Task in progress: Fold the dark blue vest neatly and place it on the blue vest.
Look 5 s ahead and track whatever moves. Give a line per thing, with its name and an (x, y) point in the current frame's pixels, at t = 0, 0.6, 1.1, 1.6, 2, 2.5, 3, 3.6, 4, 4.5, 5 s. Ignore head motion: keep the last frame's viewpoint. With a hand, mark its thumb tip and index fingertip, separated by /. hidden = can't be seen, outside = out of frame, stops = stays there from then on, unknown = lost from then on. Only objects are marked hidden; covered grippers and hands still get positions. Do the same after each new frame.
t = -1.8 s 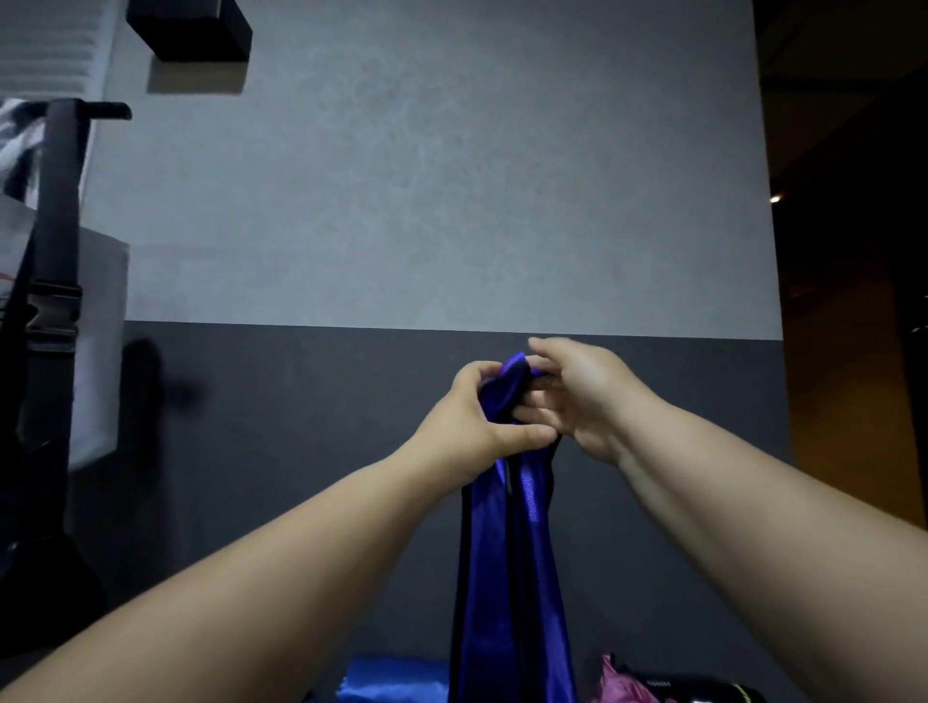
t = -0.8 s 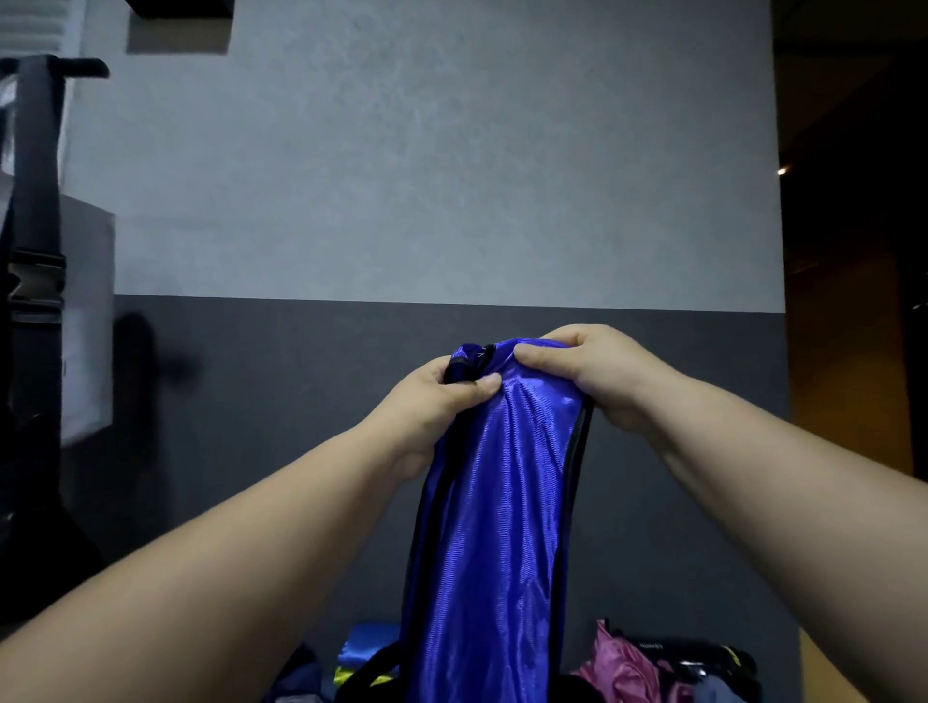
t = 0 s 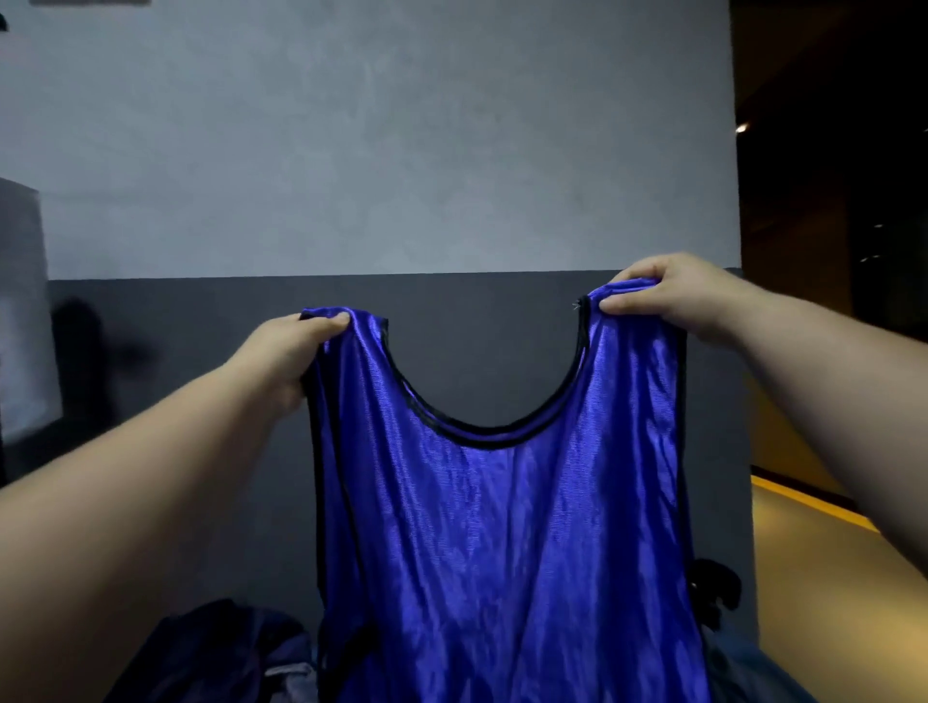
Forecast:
dark blue satin vest with black trim: (505, 558) (507, 555) (489, 563) (477, 534) (472, 534) (500, 540) (488, 539) (464, 540) (441, 543) (423, 543) (412, 541)
left hand: (352, 319)/(354, 323) (340, 327)/(348, 333) (408, 348)/(417, 353) (452, 339)/(463, 348) (432, 304)/(471, 349) (431, 351)/(456, 346) (481, 318)/(504, 346) (456, 327)/(461, 343) (443, 320)/(441, 338) (433, 315)/(428, 336) (365, 314)/(367, 330)
right hand: (597, 309)/(600, 304) (627, 321)/(635, 322) (558, 328)/(525, 337) (449, 353)/(473, 367) (442, 341)/(474, 347) (459, 358)/(476, 350) (461, 342)/(470, 335) (496, 332)/(498, 334) (462, 389)/(467, 387) (425, 546)/(419, 514) (475, 476)/(507, 467)

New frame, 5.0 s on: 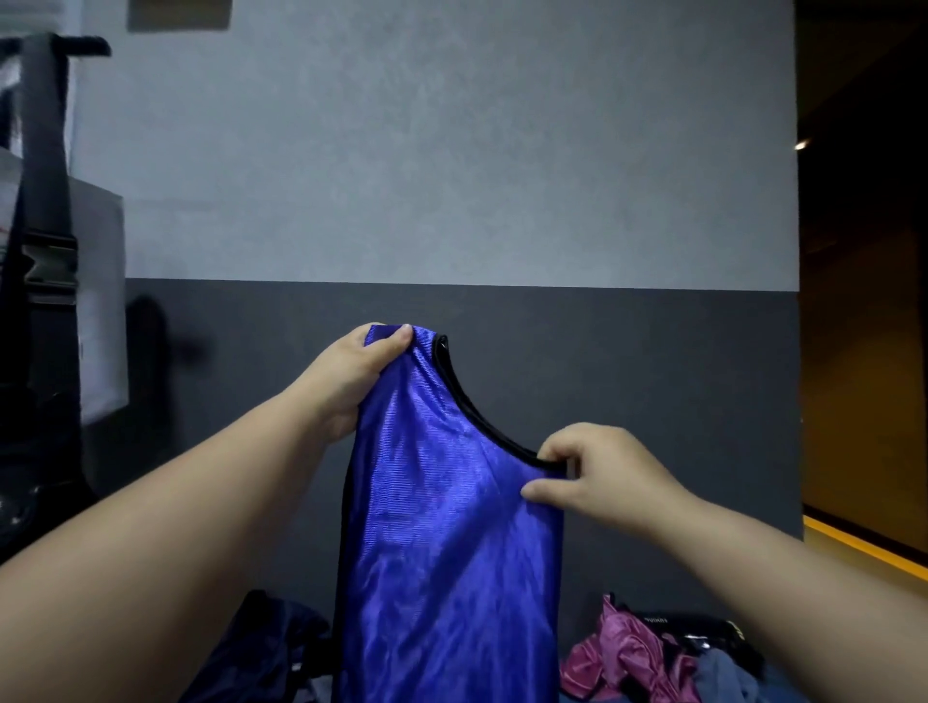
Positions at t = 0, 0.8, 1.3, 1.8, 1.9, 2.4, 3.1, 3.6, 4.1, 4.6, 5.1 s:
dark blue satin vest with black trim: (450, 551) (501, 556) (554, 551) (568, 539) (567, 545) (572, 569) (649, 541) (625, 529) (604, 539) (605, 553) (630, 553)
left hand: (414, 323)/(415, 339) (487, 361)/(482, 366) (480, 369)/(469, 345) (511, 386)/(514, 387) (518, 385)/(517, 385) (566, 417)/(561, 419) (598, 447)/(593, 432) (605, 480)/(611, 461) (574, 509)/(566, 486) (531, 533)/(503, 505) (584, 551)/(581, 549)
right hand: (514, 491)/(547, 484) (517, 368)/(504, 378) (533, 333)/(531, 352) (547, 342)/(554, 352) (548, 360)/(553, 354) (534, 344)/(565, 401) (544, 288)/(596, 325) (570, 268)/(614, 293) (570, 253)/(628, 286) (573, 265)/(626, 291) (553, 266)/(609, 293)

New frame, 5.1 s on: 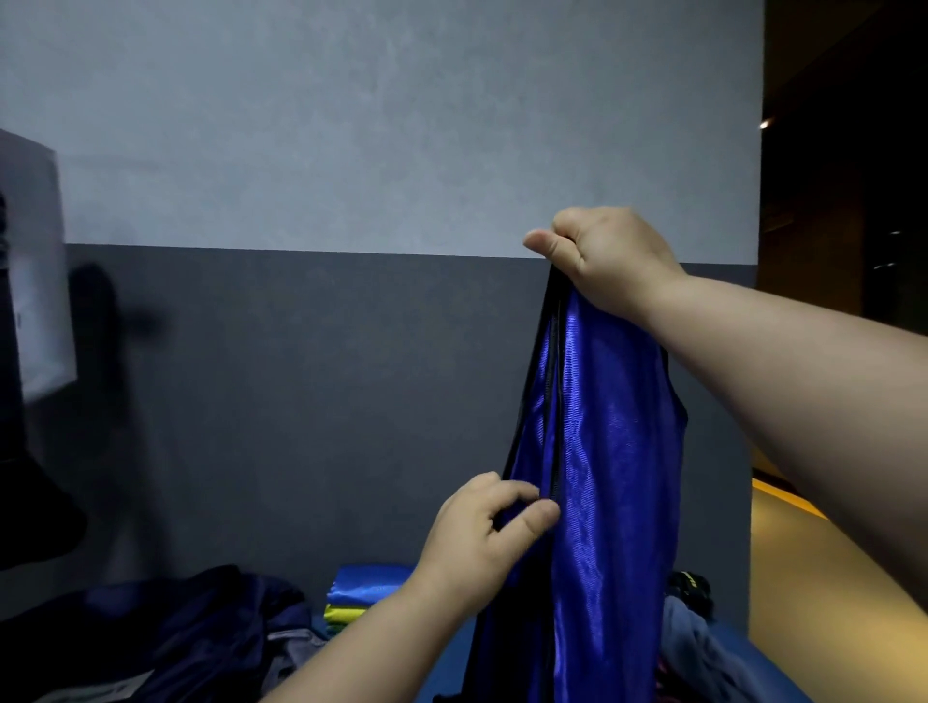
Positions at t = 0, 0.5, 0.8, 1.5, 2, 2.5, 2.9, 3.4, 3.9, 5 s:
dark blue satin vest with black trim: (597, 507) (607, 515) (614, 517) (612, 515) (604, 516) (570, 514) (562, 513) (541, 512) (511, 579) (510, 591)
left hand: (555, 507)/(551, 507) (538, 526)/(520, 530) (583, 577)/(545, 537) (529, 471)/(508, 489) (508, 510)/(485, 532) (487, 471)/(489, 511) (490, 475)/(500, 463) (479, 456)/(477, 456) (497, 453)/(499, 454) (504, 480)/(461, 450)
right hand: (527, 230)/(582, 258) (553, 244)/(597, 269) (543, 251)/(588, 278) (540, 248)/(594, 278) (569, 247)/(623, 281) (602, 253)/(647, 297) (605, 253)/(652, 296) (603, 273)/(641, 303) (490, 454)/(494, 459) (481, 453)/(500, 490)

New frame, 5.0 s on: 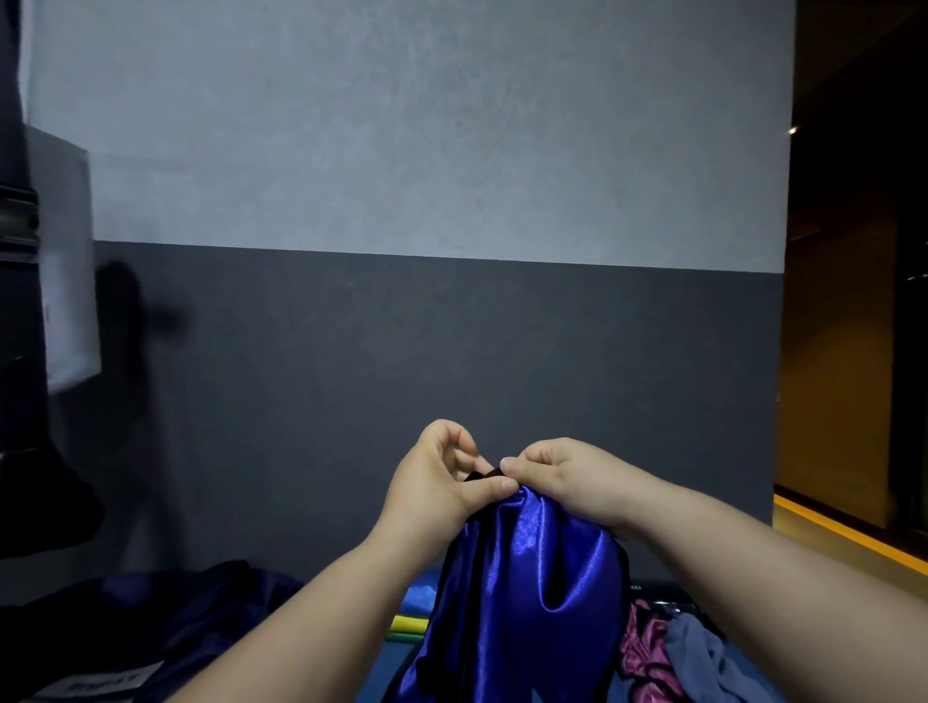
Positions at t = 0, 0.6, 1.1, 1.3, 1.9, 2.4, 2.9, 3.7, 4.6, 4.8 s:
dark blue satin vest with black trim: (519, 602) (459, 586) (506, 643) outside outside outside outside stops
left hand: (516, 487)/(473, 454) (445, 528)/(450, 515) (466, 643)/(455, 617) outside outside (430, 694)/(424, 658) (396, 683)/(396, 673) (388, 661)/(378, 656) (405, 667)/(389, 660) (384, 667)/(398, 640)
right hand: (493, 459)/(512, 497) (513, 414)/(521, 442) (566, 571)/(573, 591) (596, 674)/(610, 701) (622, 695)/outside (616, 699)/(605, 694) (606, 663)/(605, 676) (614, 676)/(598, 660) (632, 659)/(624, 658) (631, 661)/(625, 660)

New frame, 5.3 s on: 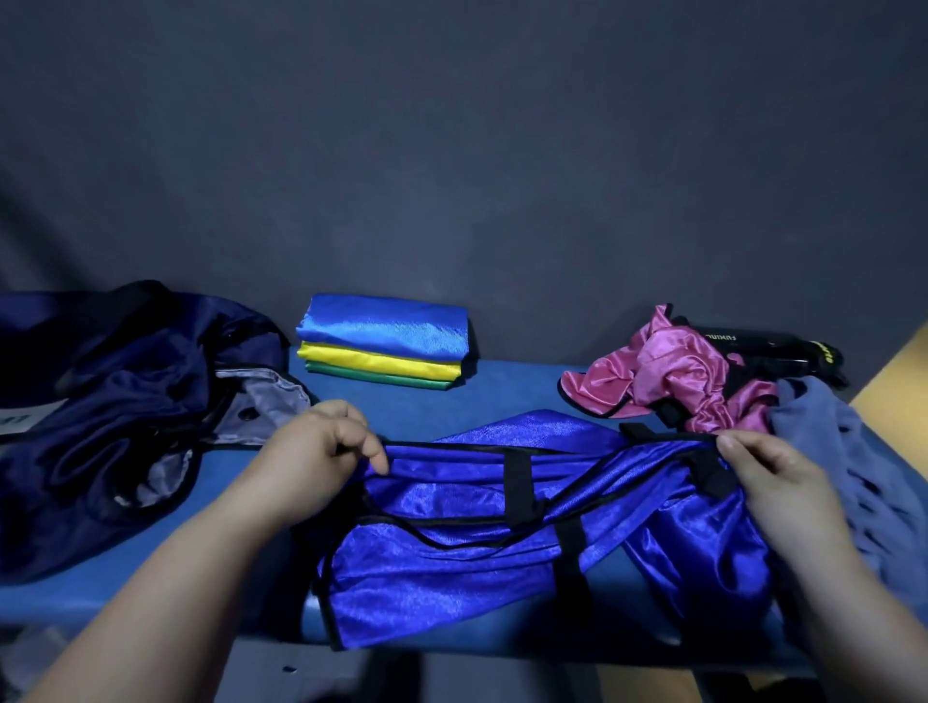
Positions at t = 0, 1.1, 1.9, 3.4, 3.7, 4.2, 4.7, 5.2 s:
dark blue satin vest with black trim: (544, 515) (550, 514) (548, 513) (546, 515) (544, 518) (543, 513) (542, 504) (536, 489)
left hand: (353, 451)/(392, 467) (436, 565)/(441, 526) (415, 497)/(401, 491) (422, 550)/(428, 553) (416, 563)/(403, 553) (414, 464)/(363, 491) (400, 484)/(377, 477) (362, 405)/(353, 399)

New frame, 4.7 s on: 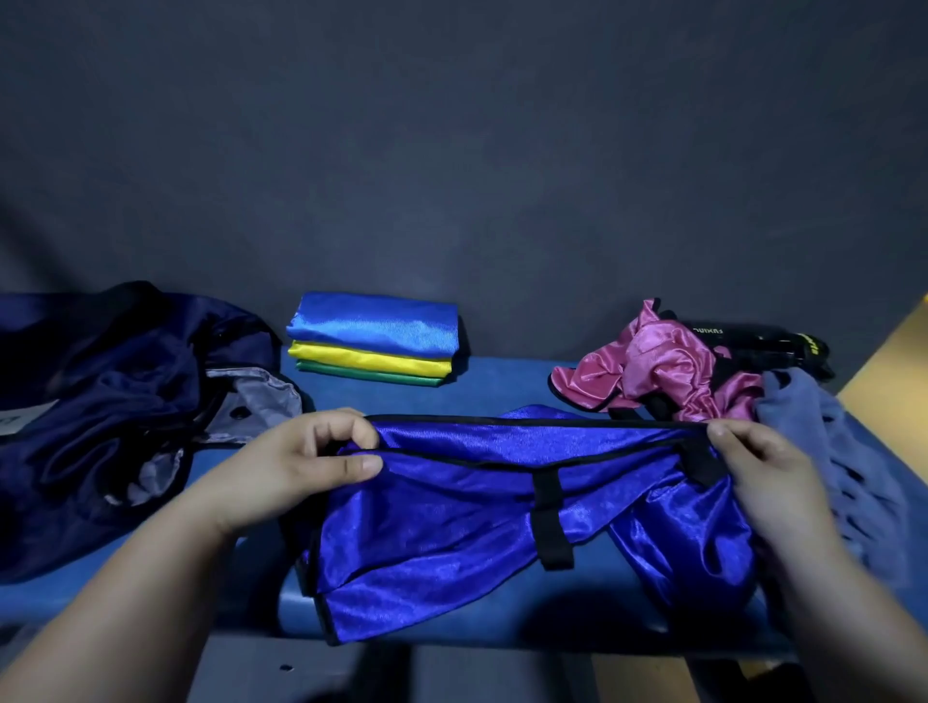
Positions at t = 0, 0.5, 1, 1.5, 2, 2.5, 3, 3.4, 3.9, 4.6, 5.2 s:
dark blue satin vest with black trim: (529, 496) (524, 481) (532, 491) (536, 492) (537, 493) (538, 482) (539, 477) (541, 479) (540, 486) (536, 487) (520, 459)
left hand: (386, 476)/(365, 470) (350, 400)/(340, 394) (417, 541)/(400, 521) (392, 503)/(412, 499) (437, 596)/(424, 547) (418, 525)/(383, 530) (436, 571)/(411, 526) (419, 507)/(388, 526) (389, 501)/(395, 510) (405, 539)/(383, 517) (277, 366)/(261, 380)
right hand: (709, 424)/(700, 427) (708, 425)/(695, 427) (705, 427)/(696, 430) (708, 426)/(698, 428) (707, 426)/(699, 426) (703, 429)/(694, 428) (702, 428)/(693, 427) (707, 429)/(697, 427) (699, 429)/(691, 428) (699, 428)/(693, 430) (692, 441)/(689, 433)

